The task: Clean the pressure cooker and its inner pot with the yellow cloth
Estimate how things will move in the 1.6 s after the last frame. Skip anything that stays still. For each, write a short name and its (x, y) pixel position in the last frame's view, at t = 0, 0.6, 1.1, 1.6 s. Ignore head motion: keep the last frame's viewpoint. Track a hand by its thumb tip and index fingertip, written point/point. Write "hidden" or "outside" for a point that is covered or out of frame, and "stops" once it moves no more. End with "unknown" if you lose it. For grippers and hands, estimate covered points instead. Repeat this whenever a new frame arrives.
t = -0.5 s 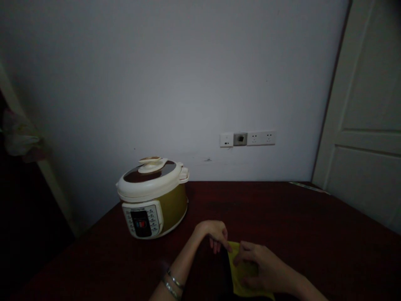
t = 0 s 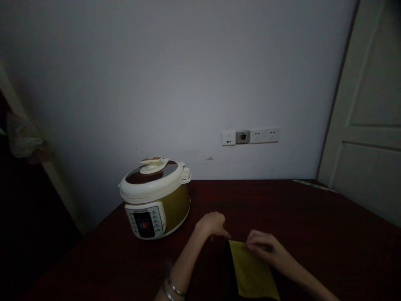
left hand: (233, 240)/(224, 238) (185, 152)/(185, 152) (121, 164)/(116, 164) (130, 174)/(129, 183)
right hand: (247, 245)/(246, 254) (212, 189)/(211, 186) (190, 170)/(192, 172) (184, 173)/(185, 176)

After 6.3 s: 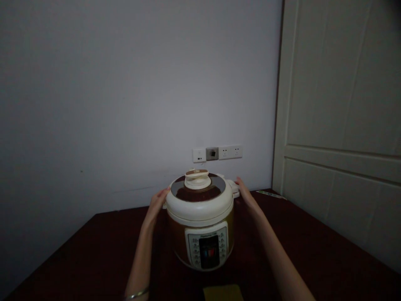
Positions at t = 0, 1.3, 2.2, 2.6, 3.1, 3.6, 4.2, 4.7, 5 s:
left hand: (170, 188)/(173, 191) (186, 172)/(186, 169) (211, 170)/(204, 173) stops

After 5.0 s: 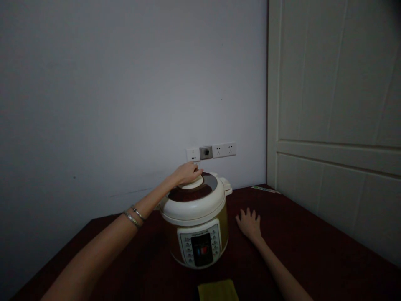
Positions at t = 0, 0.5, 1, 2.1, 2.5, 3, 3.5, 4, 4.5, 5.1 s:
right hand: (238, 217)/(242, 211) (238, 217)/(242, 211) (239, 217)/(242, 211) (239, 216)/(242, 211) (239, 216)/(242, 210) (239, 216)/(242, 210) (239, 215)/(242, 210) (238, 215)/(242, 210) (237, 203)/(237, 198) (225, 187)/(221, 177)

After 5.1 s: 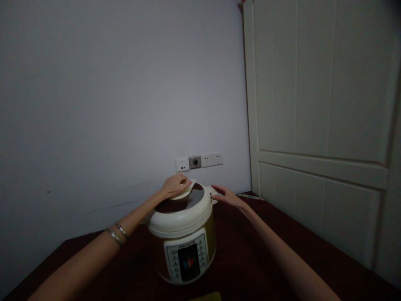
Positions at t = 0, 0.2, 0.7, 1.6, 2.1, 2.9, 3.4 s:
left hand: (190, 183)/(186, 187) (188, 183)/(186, 185) (188, 183)/(187, 184) (136, 204)/(140, 203) (141, 213)/(146, 221) stops
right hand: (212, 197)/(209, 186) (212, 197)/(208, 187) (212, 196)/(210, 187) (184, 184)/(183, 177) (165, 190)/(170, 184) stops

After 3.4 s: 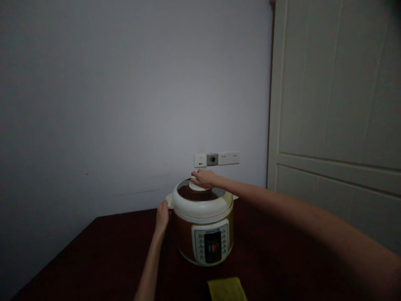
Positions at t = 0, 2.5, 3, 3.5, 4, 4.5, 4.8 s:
hinged pressure cooker lid: (201, 192) hidden (254, 160) stops
left hand: (167, 199)/(170, 205) (166, 200)/(170, 204) (165, 201)/(170, 204) (166, 200)/(170, 203) (168, 200)/(167, 210) (169, 200)/(167, 203) (168, 199)/(160, 197)

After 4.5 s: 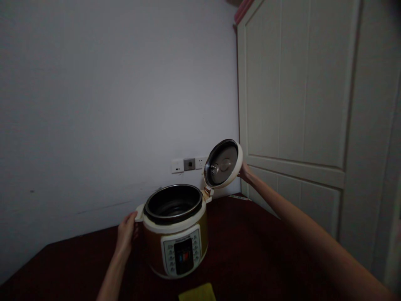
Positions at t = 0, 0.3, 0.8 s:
left hand: (138, 212)/(137, 216) (136, 211)/(129, 210) (131, 186)/(130, 188)

